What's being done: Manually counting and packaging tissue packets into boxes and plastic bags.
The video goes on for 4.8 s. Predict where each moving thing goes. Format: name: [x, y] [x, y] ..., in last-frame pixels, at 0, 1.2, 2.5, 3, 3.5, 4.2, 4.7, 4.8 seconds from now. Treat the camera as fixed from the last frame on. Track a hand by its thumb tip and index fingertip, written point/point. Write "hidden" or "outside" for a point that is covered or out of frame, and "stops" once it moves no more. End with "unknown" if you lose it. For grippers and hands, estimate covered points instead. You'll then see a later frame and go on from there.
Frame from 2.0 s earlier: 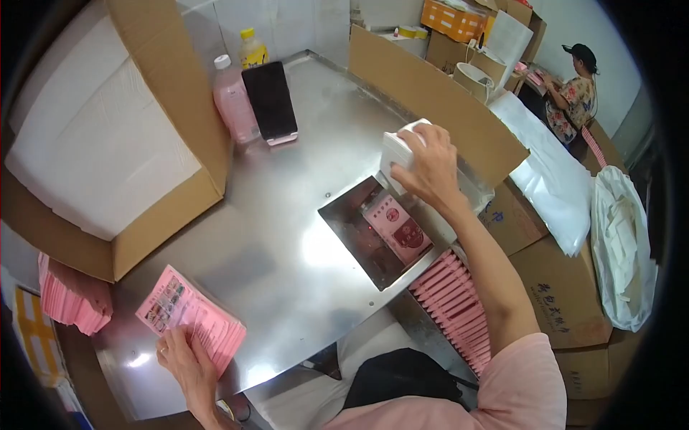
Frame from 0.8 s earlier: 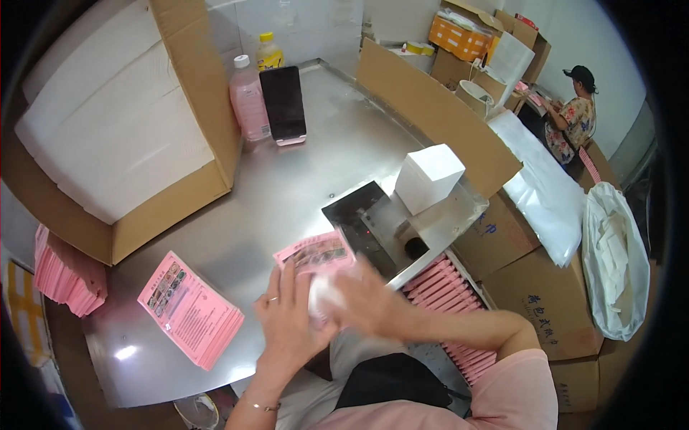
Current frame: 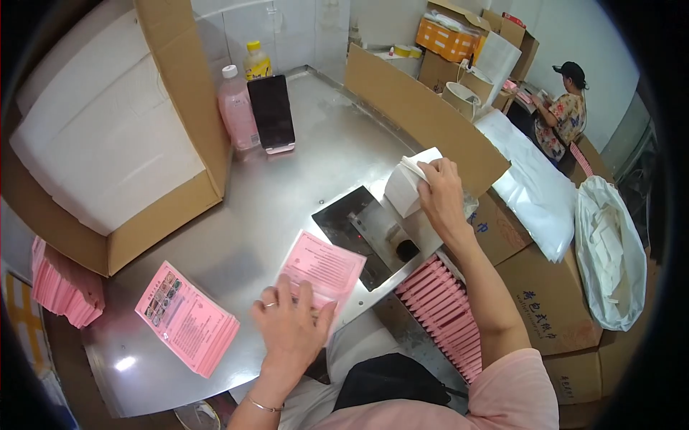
pink printed tissue wrapper: [318, 279] [355, 236] hidden hidden hidden hidden hidden hidden
pink printed tissue wrapper: [185, 317] [185, 317] [318, 285] [294, 288] [302, 282] [327, 293] [356, 234] [356, 229]
thin bunch of white tissues: hidden hidden [348, 219] [290, 278] hidden hidden hidden hidden
thin bunch of white tissues: hidden hidden hidden hidden [415, 176] [342, 253] hidden hidden
left hand: [329, 309]/[301, 285] [285, 335]/[283, 310] [328, 319]/[326, 299] [321, 309]/[293, 277] [325, 308]/[293, 288] [330, 322]/[312, 287] [284, 339]/[285, 319] [246, 348]/[241, 335]
right hand: [419, 179]/[419, 168] [359, 251]/[362, 249] [370, 244]/[352, 225] [347, 268]/[339, 250] [412, 182]/[414, 176] [365, 274]/[349, 257] [367, 250]/[368, 248] [382, 245]/[379, 237]

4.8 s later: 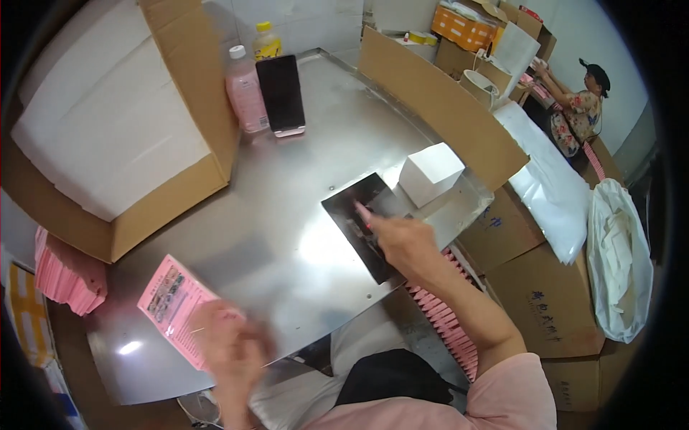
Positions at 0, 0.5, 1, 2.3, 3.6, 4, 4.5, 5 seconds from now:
pink printed tissue wrapper: [367, 218] [401, 233] hidden hidden hidden hidden hidden hidden
pink printed tissue wrapper: [186, 310] [224, 294] [335, 280] [317, 272] hidden hidden hidden hidden
pink printed tissue wrapper: hidden hidden [191, 312] [191, 312] [332, 267] [320, 264] [332, 264] [348, 271]
thin bunch of white tissues: hidden hidden hidden hidden [329, 311] [311, 259] hidden hidden
left hand: [248, 338]/[243, 325] [230, 321]/[228, 306] [327, 303]/[328, 287] [326, 311]/[313, 269] [334, 315]/[320, 275] [330, 295]/[307, 258] [342, 293]/[322, 271] [344, 296]/[331, 277]
right hand: [393, 236]/[390, 227] [424, 174]/[426, 167] [426, 185]/[422, 165] [346, 305]/[330, 292] [345, 276]/[334, 256] [382, 230]/[382, 219] [421, 183]/[425, 177] [422, 197]/[418, 174]

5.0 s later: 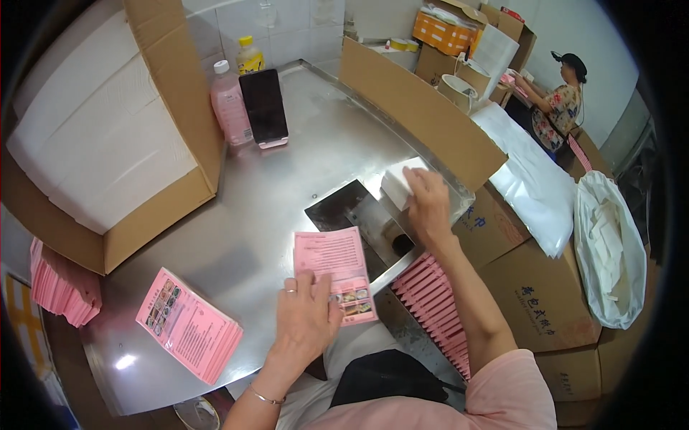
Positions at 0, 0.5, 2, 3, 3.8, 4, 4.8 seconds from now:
pink printed tissue wrapper: [334, 276] [328, 246] hidden hidden hidden hidden hidden
pink printed tissue wrapper: [187, 324] [187, 324] [318, 253] [307, 276] [348, 234] [380, 228] hidden
pink printed tissue wrapper: hidden hidden [189, 324] [189, 324] [176, 322] [167, 312] [298, 274]
left hand: [331, 301]/[318, 282] [306, 314]/[290, 265] [327, 303]/[294, 263] [321, 298]/[299, 277] [225, 326]/[200, 301] [189, 326]/[169, 303] [321, 310]/[290, 268]
right hand: [404, 202]/[398, 180] [328, 251]/[328, 238] [309, 285]/[298, 269] [410, 197]/[405, 181] [364, 232]/[369, 231] [401, 202]/[409, 197] [302, 281]/[291, 265]

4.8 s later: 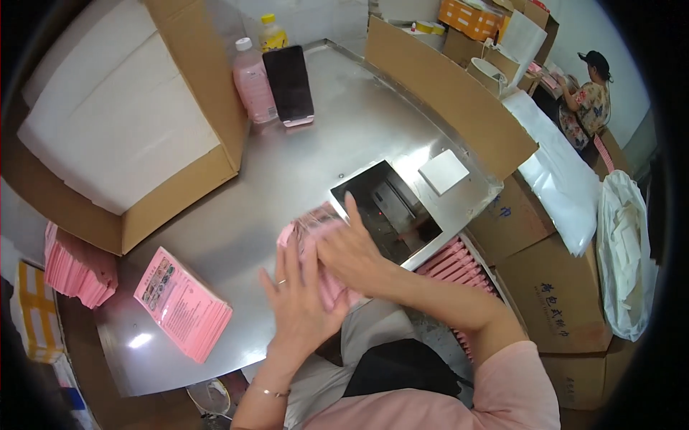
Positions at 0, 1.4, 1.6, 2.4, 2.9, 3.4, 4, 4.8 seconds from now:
pink printed tissue wrapper: [320, 256] [282, 288] stops
long block of white tissues: hidden [72, 80] [68, 85] [29, 126] [238, 169] [255, 176] [258, 174] [248, 185]
stack of white tissues: hidden hidden hidden hidden hidden hidden [347, 129] [416, 108]
left hand: [341, 294]/[312, 250] [65, 108]/[33, 124] [61, 108]/[31, 115] unknown
right hand: [323, 264]/[312, 247] [123, 43]/outside [122, 45]/outside [113, 97]/[124, 27] [320, 157]/[336, 114] [332, 171]/[341, 139] [357, 163]/[366, 139] [344, 143]/[354, 146]

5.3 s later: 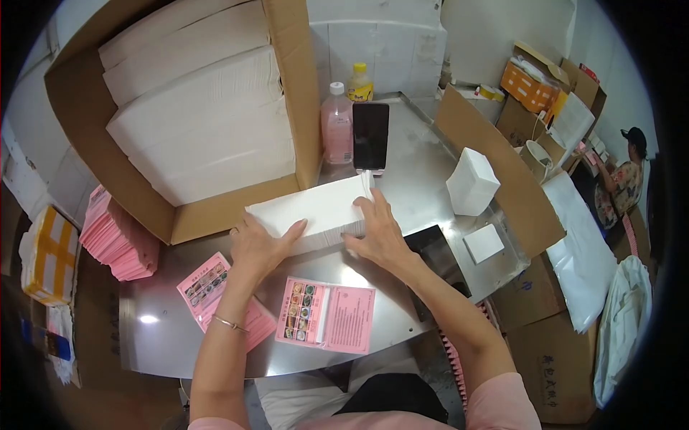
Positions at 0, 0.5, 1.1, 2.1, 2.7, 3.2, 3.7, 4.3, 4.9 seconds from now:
pink printed tissue wrapper: [325, 315] [325, 315] [325, 315] [325, 315] [325, 315] [327, 312] [329, 289] [371, 301] [423, 282]
small stack of white tissues: [483, 243] [483, 243] [483, 243] [483, 243] [492, 267] [561, 244] hidden hidden hidden
long block of white tissues: [311, 216] [296, 216] [333, 211] [395, 180] [446, 156] stops
stack of white tissues: [473, 183] [473, 183] [473, 183] [484, 210] [487, 224] stops
stack of white tissues: hidden [351, 196] [448, 175] [463, 194] [482, 193] stops
stack of white tissues: hidden hidden hidden [430, 188] [463, 174] stops
thin bunch of white tissues: hidden hidden hidden hidden hidden hidden [498, 209] [378, 323] hidden
left hand: [300, 227]/[246, 209] [321, 226]/[266, 195] [333, 223]/[275, 201] [381, 180]/[380, 183] [422, 172]/[409, 160] [324, 327]/[326, 302] [343, 318]/[322, 297] [371, 334]/[368, 303] [292, 341]/[292, 332]
right hand: [347, 238]/[357, 202] [352, 230]/[362, 199] [339, 249]/[352, 211] [504, 218]/[490, 210] [460, 289]/[472, 273] [552, 242]/[552, 240] [488, 216]/[492, 211] [399, 336]/[394, 321] [438, 271]/[438, 267]

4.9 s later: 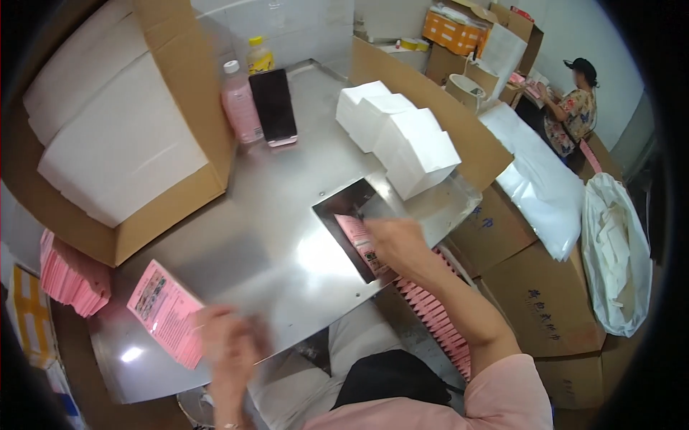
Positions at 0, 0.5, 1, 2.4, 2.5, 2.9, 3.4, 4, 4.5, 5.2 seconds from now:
pink printed tissue wrapper: [362, 243] [384, 229] hidden hidden hidden hidden hidden hidden hidden hidden
pink printed tissue wrapper: [171, 313] [205, 295] [327, 275] [330, 280] [313, 273] [353, 230] [383, 227] hidden hidden hidden
pink printed tissue wrapper: hidden hidden [170, 319] [170, 319] [170, 319] [170, 319] [169, 314] [278, 271] [320, 275] [303, 263]
thin bunch of white tissues: hidden hidden hidden [387, 179] [318, 289] hidden hidden hidden hidden hidden
thin bunch of white tissues: hidden hidden hidden hidden hidden hidden [422, 151] [420, 154] [423, 162] [298, 265]
left hand: [237, 338]/[233, 329] [229, 318]/[223, 310] [331, 301]/[329, 291] [331, 306]/[319, 277] [313, 308]/[300, 270] [293, 319]/[285, 280] [170, 331]/[166, 322] [280, 293]/[277, 288] [315, 301]/[314, 282] [320, 294]/[295, 266]
right hand: [374, 228]/[373, 224] [416, 159]/[420, 154] [423, 164]/[424, 146] [392, 209]/[386, 184] [343, 303]/[331, 286] [351, 239]/[349, 234] [411, 166]/[414, 161] [412, 174]/[417, 170] [416, 191]/[411, 166] [400, 182]/[404, 170]

